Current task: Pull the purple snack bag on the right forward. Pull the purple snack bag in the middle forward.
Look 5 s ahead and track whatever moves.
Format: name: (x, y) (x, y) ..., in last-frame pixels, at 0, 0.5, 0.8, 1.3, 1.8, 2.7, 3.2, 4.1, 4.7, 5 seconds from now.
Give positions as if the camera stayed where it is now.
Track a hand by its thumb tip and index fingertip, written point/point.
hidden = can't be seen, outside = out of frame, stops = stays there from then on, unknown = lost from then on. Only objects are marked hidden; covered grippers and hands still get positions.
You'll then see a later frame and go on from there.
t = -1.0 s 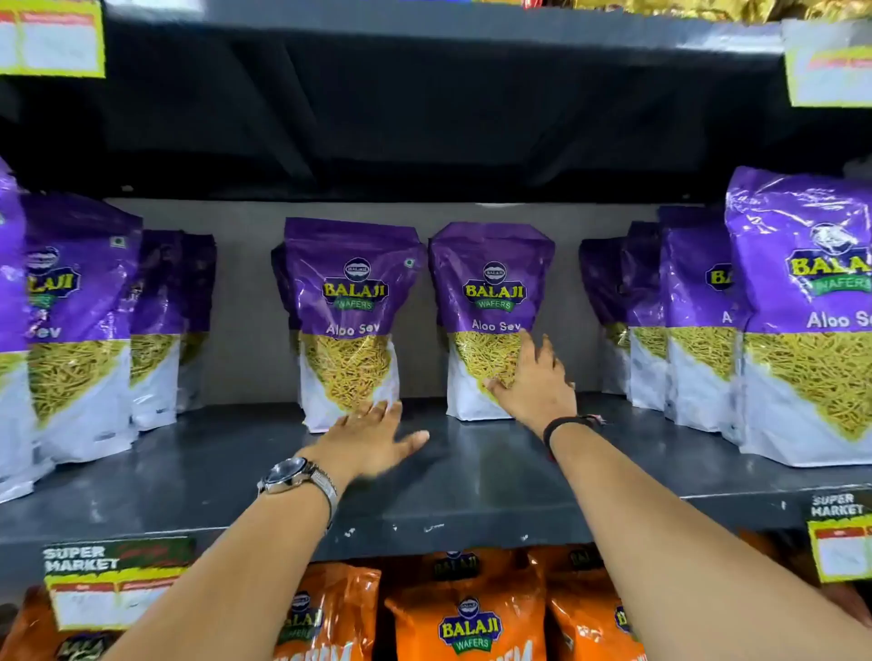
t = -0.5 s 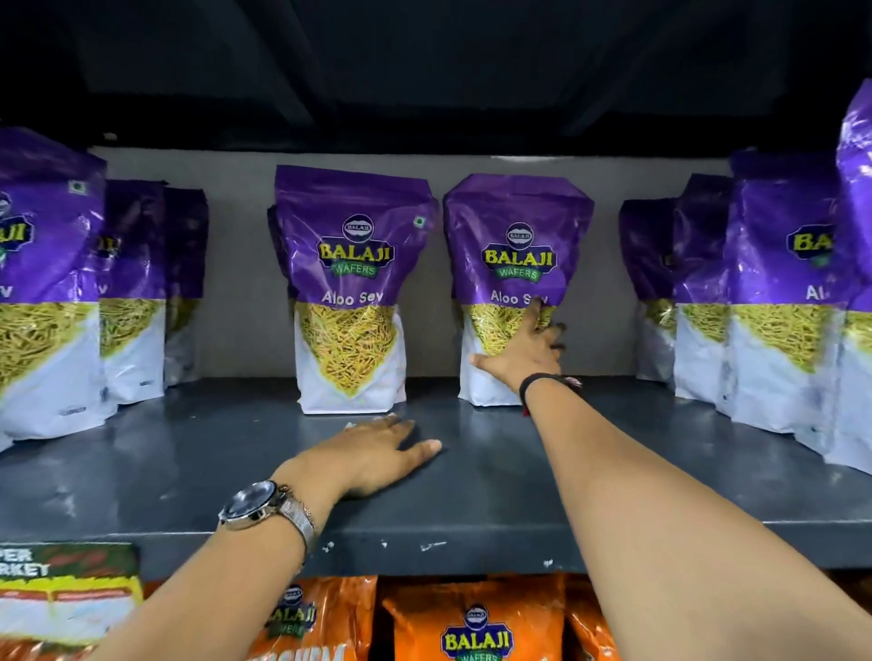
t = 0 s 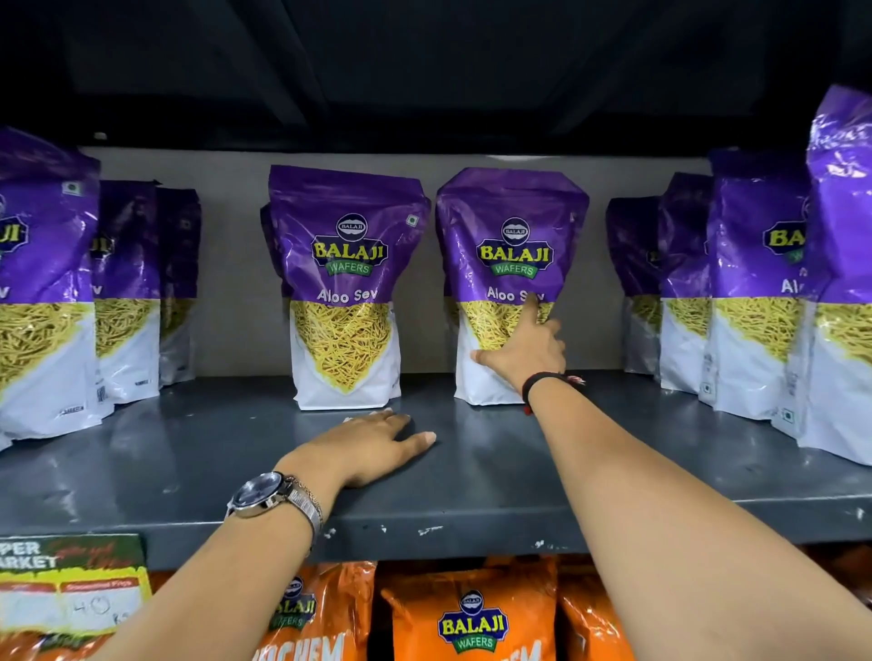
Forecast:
purple Balaji Aloo Sev bag: (510, 286) (521, 286) (535, 287) (552, 287) (560, 286) (572, 289) stops
purple Balaji Aloo Sev bag: (346, 288) (346, 288) (346, 288) (346, 288) (346, 288) (346, 288) (337, 288) (322, 289) (311, 290) (303, 292)
left hand: (434, 434)/(413, 412) (436, 435)/(412, 414) (437, 434)/(413, 412) (437, 432)/(414, 417) (437, 433)/(417, 420) (301, 429)/(291, 412) (255, 435)/(249, 416) (250, 434)/(244, 414) (240, 435)/(242, 417) (239, 434)/(244, 418)
right hand: (476, 352)/(533, 295) (483, 363)/(551, 295) (487, 376)/(569, 294) (495, 389)/(588, 293) (501, 396)/(600, 293) (309, 304)/(341, 254) (296, 342)/(363, 267) (280, 348)/(344, 283) (262, 361)/(338, 277) (247, 369)/(333, 275)

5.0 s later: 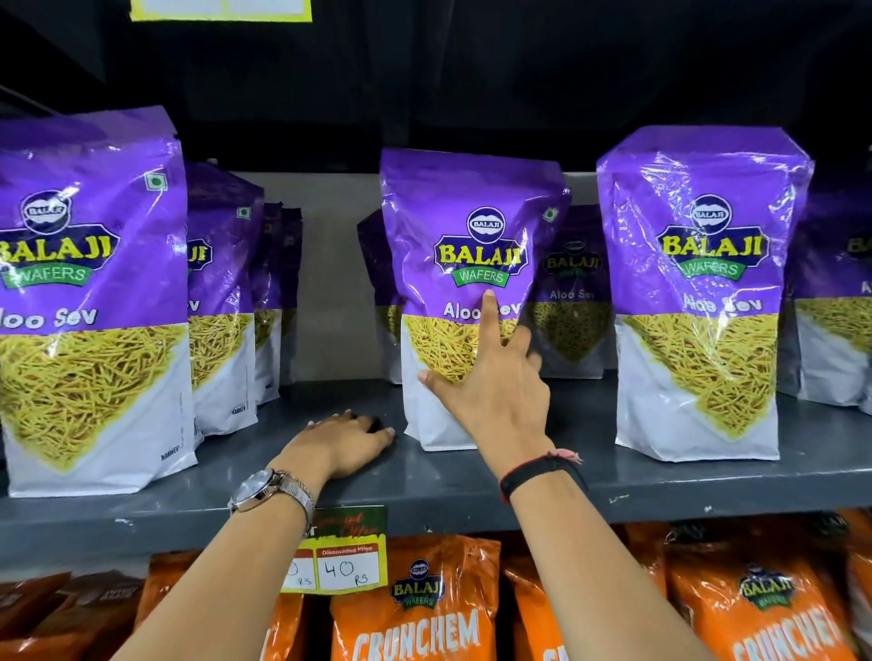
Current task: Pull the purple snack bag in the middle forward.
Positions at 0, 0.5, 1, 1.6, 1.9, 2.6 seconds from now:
right hand: (422, 367)/(492, 285) (411, 381)/(496, 280) (416, 376)/(497, 279) (404, 408)/(477, 297) (409, 400)/(472, 299) (413, 394)/(473, 298)

